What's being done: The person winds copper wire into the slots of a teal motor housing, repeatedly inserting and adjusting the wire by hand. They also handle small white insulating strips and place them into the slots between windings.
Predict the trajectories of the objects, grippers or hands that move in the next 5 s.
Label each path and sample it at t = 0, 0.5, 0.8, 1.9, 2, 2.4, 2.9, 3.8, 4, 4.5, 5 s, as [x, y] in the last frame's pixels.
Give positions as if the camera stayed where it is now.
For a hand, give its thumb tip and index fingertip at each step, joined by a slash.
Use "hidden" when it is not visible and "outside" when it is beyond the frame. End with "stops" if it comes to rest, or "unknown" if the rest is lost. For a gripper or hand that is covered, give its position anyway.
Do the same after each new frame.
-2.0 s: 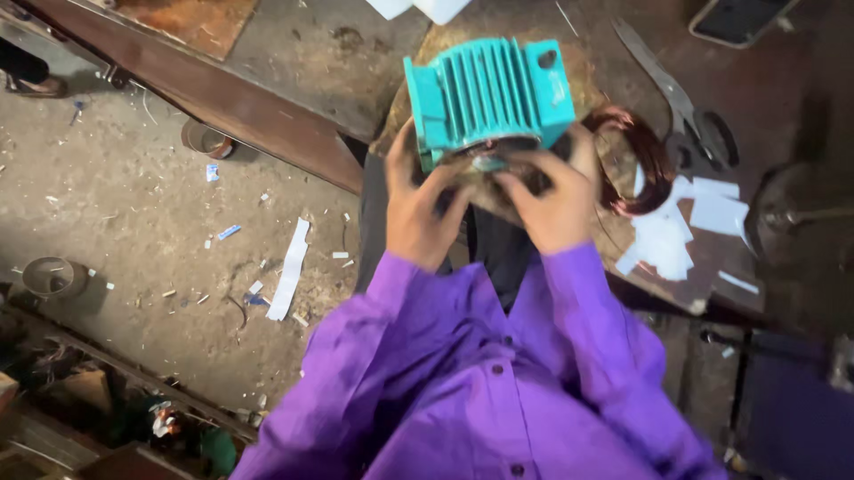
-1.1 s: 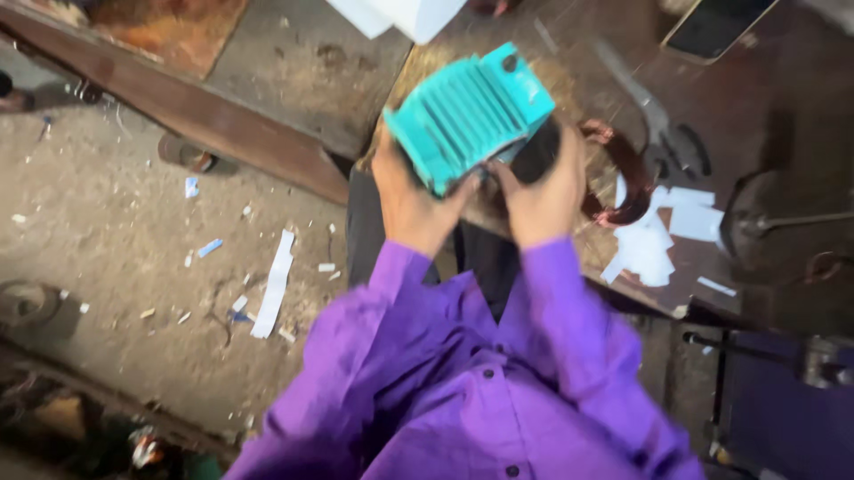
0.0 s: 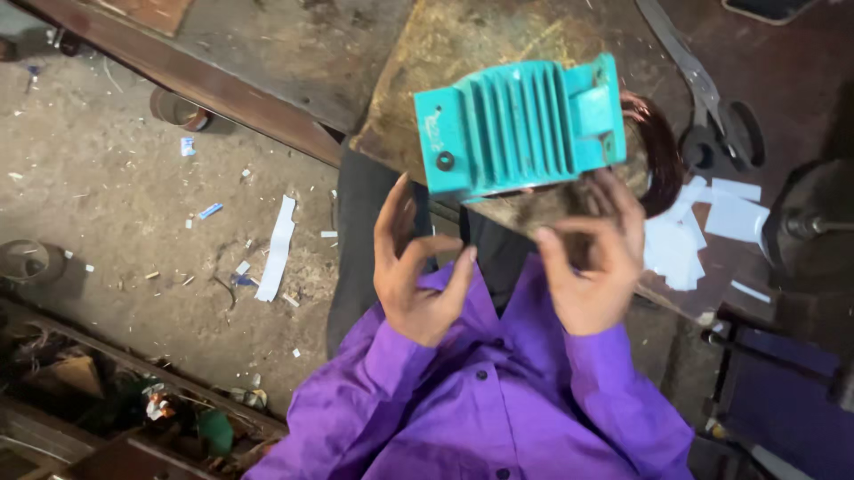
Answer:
teal motor housing: [518, 128] [511, 131] [508, 132] [501, 158] [495, 148] [494, 142] [506, 118] [465, 95] [475, 92] [479, 114] [502, 103]
left hand: [475, 246]/[460, 239] [488, 203]/[487, 186] [488, 203]/[483, 187] [466, 243]/[398, 200] [477, 220]/[380, 138] [478, 200]/[386, 133] [415, 148]/[370, 86] [395, 83]/[400, 79] [411, 90]/[427, 73] [424, 90]/[433, 83] [422, 173]/[433, 103]
right hand: [544, 226]/[557, 215] [510, 200]/[519, 172] [506, 201]/[524, 181] [542, 228]/[586, 201] [515, 212]/[571, 169] [510, 187]/[543, 157] [574, 236]/[616, 183] [491, 205]/[492, 167] [499, 204]/[492, 166] [496, 223]/[494, 178] [477, 229]/[501, 176]

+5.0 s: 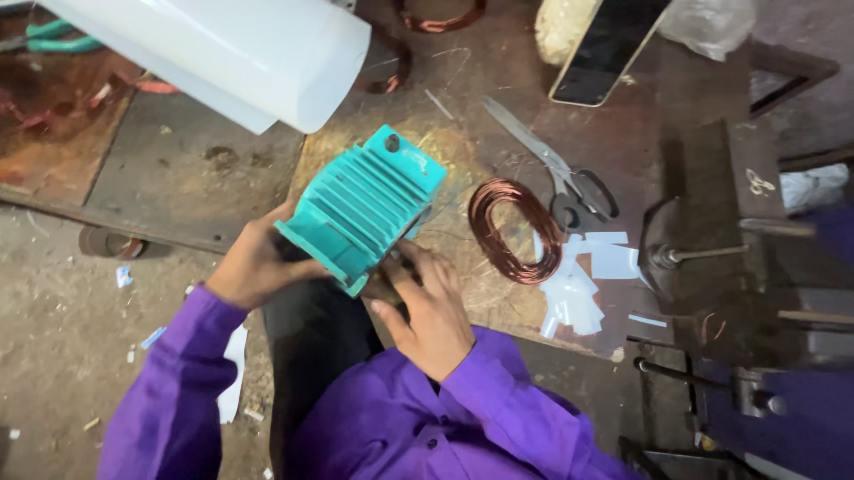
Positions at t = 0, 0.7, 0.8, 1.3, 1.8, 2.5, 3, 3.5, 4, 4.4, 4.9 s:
teal motor housing: [362, 207] [354, 217] [358, 216] [356, 215] [337, 215] stops
small copper wire coil: hidden hidden hidden hidden [515, 240] [509, 332] [454, 326] [403, 320] [409, 349] [406, 335] [419, 337]
left hand: [325, 270]/[323, 212] [338, 286]/[326, 192] [341, 283]/[329, 193] [344, 295]/[281, 207] [392, 358]/[382, 350] [471, 286]/[454, 329] [413, 357]/[425, 372] [348, 309]/[349, 360] [371, 342]/[359, 385] [371, 341]/[371, 381] [375, 335]/[376, 378]
right hand: [377, 307]/[385, 260] [409, 288]/[395, 245] [408, 287]/[394, 245] [432, 301]/[433, 280] [510, 266]/[517, 247] [514, 377]/[518, 350] [403, 392]/[393, 345] [459, 329]/[439, 340] [446, 303]/[448, 351] [440, 314]/[466, 342] [478, 277]/[479, 324]

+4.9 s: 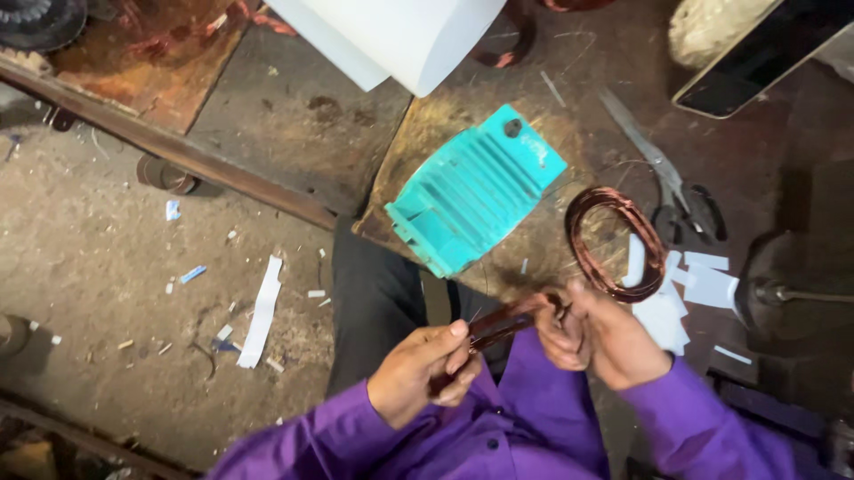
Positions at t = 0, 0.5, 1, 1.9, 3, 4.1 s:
small copper wire coil: [499, 331] [519, 333] [515, 333] [511, 346] [502, 340] [472, 335]
left hand: [452, 319]/[446, 363] [455, 337]/[468, 351] [466, 349]/[490, 343] [475, 325]/[453, 375] [483, 320]/[468, 363] [465, 357]/[467, 344]
right hand: [575, 281]/[566, 331] [571, 318]/[582, 362] [559, 313]/[571, 359] [563, 305]/[559, 336] [512, 339]/[512, 304] [489, 368]/[497, 345]

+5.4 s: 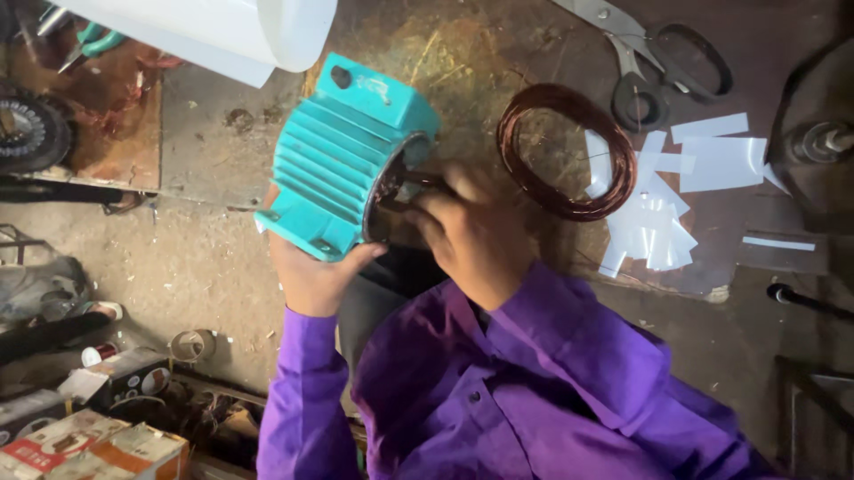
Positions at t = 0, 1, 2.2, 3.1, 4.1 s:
left hand: [386, 247]/[284, 176] [310, 177]/[331, 154] [302, 186]/[319, 164] [300, 195]/[313, 176] [294, 193]/[306, 178]

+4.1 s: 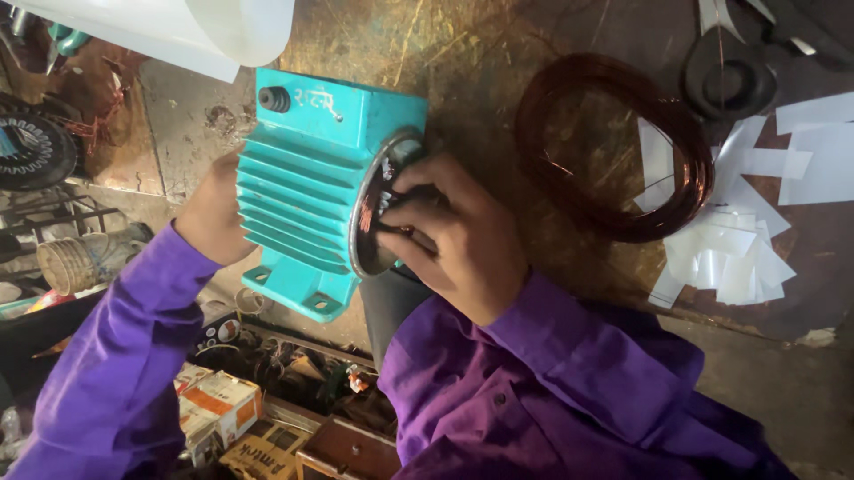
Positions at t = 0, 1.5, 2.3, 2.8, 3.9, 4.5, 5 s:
teal motor housing: [326, 189] [323, 185] [318, 188] [320, 181] [341, 152] stops
small copper wire coil: [392, 208] [387, 204] [386, 203] [386, 201] [401, 191] stops
white insulating strip: hidden hidden hidden hidden [538, 366] [494, 407] [452, 297]
left hand: [286, 205]/[295, 187] [290, 205]/[302, 186] [281, 205]/[295, 187] [277, 205]/[284, 178] [519, 387]/[520, 352] [472, 428]/[464, 413] [391, 352]/[347, 317]
right hand: [386, 241]/[391, 220] [385, 231]/[396, 214] [385, 230]/[390, 216] [384, 224]/[395, 220] [562, 374]/[564, 341] [519, 403]/[520, 389] [466, 302]/[464, 295]

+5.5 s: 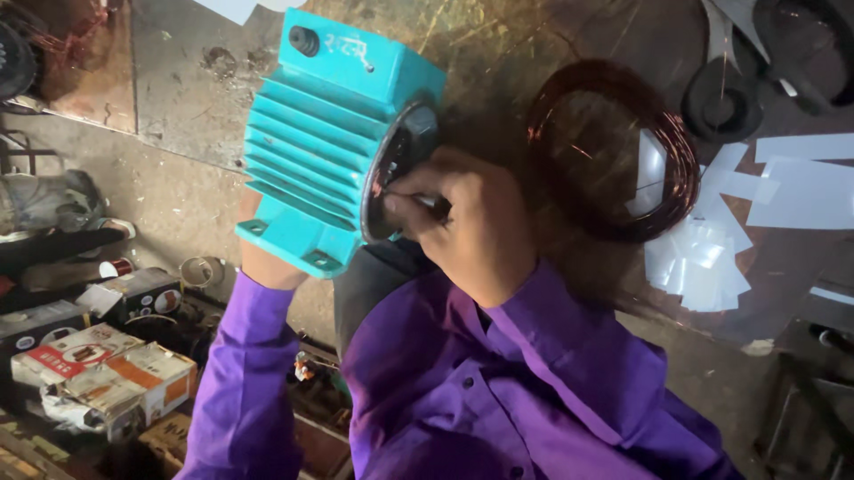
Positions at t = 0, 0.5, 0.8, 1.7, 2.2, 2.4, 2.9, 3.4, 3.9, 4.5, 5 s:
teal motor housing: [336, 140] [332, 144] [329, 147] [341, 147] [339, 144] [340, 140] [333, 144] [338, 119] [347, 113] [348, 134] [348, 140]
white insulating strip: [390, 191] [415, 192] [389, 186] [403, 181] [407, 167] [389, 177] hidden hidden hidden hidden hidden
left hand: [338, 213]/[314, 163] [328, 201]/[321, 172] [321, 201]/[317, 176] [320, 199]/[316, 175] [333, 194]/[330, 168] [336, 195]/[330, 165] [331, 195]/[325, 162] [348, 180]/[324, 139] [360, 201]/[314, 125] [367, 202]/[318, 144] [283, 149]/[301, 137]
right hand: [392, 205]/[399, 193] [391, 195]/[392, 182] [401, 194]/[403, 184] [404, 186]/[410, 177] [399, 168]/[403, 160] [396, 187]/[399, 171] [390, 188]/[403, 175] [405, 188]/[408, 163] [407, 185]/[405, 171] [414, 192]/[406, 180] [413, 167]/[431, 150]

